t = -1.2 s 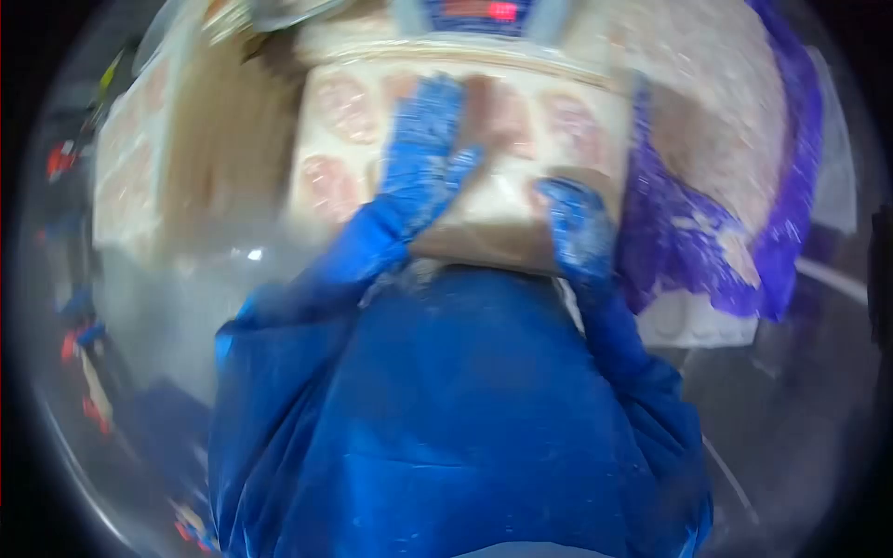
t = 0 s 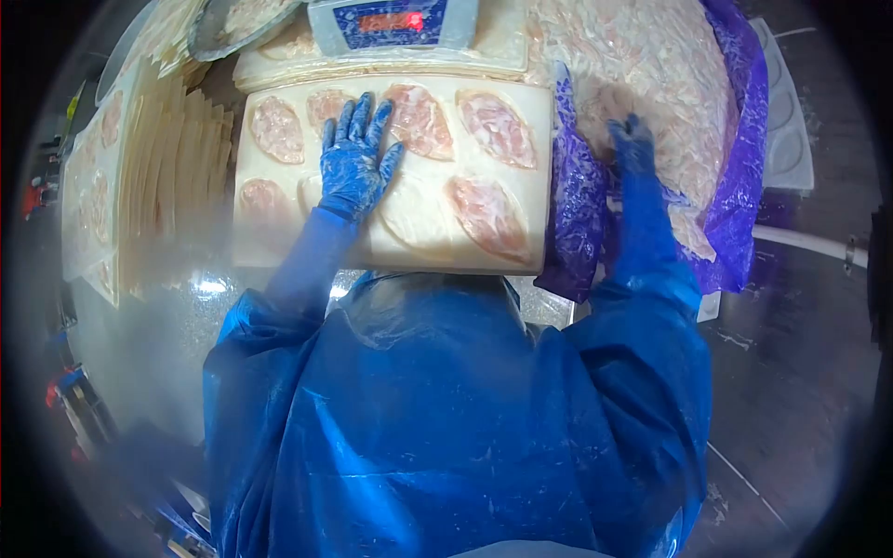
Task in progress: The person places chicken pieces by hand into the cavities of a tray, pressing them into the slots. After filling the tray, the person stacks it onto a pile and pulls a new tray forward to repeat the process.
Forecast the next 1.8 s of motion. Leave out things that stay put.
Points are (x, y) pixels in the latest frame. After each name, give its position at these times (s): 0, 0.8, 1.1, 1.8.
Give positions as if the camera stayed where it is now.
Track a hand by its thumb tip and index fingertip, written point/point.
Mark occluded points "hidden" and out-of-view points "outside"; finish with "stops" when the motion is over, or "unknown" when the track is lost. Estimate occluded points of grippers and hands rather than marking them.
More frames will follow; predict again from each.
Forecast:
raw pink chicken piece: hidden (484, 164) (389, 208) (412, 215)
left hand: (397, 146)/(388, 104) (298, 172)/(294, 144) (307, 205)/(312, 186) (407, 195)/(392, 144)
right hand: (609, 122)/(619, 121) (518, 147)/(505, 141) (442, 215)/(445, 198) (420, 274)/(423, 230)

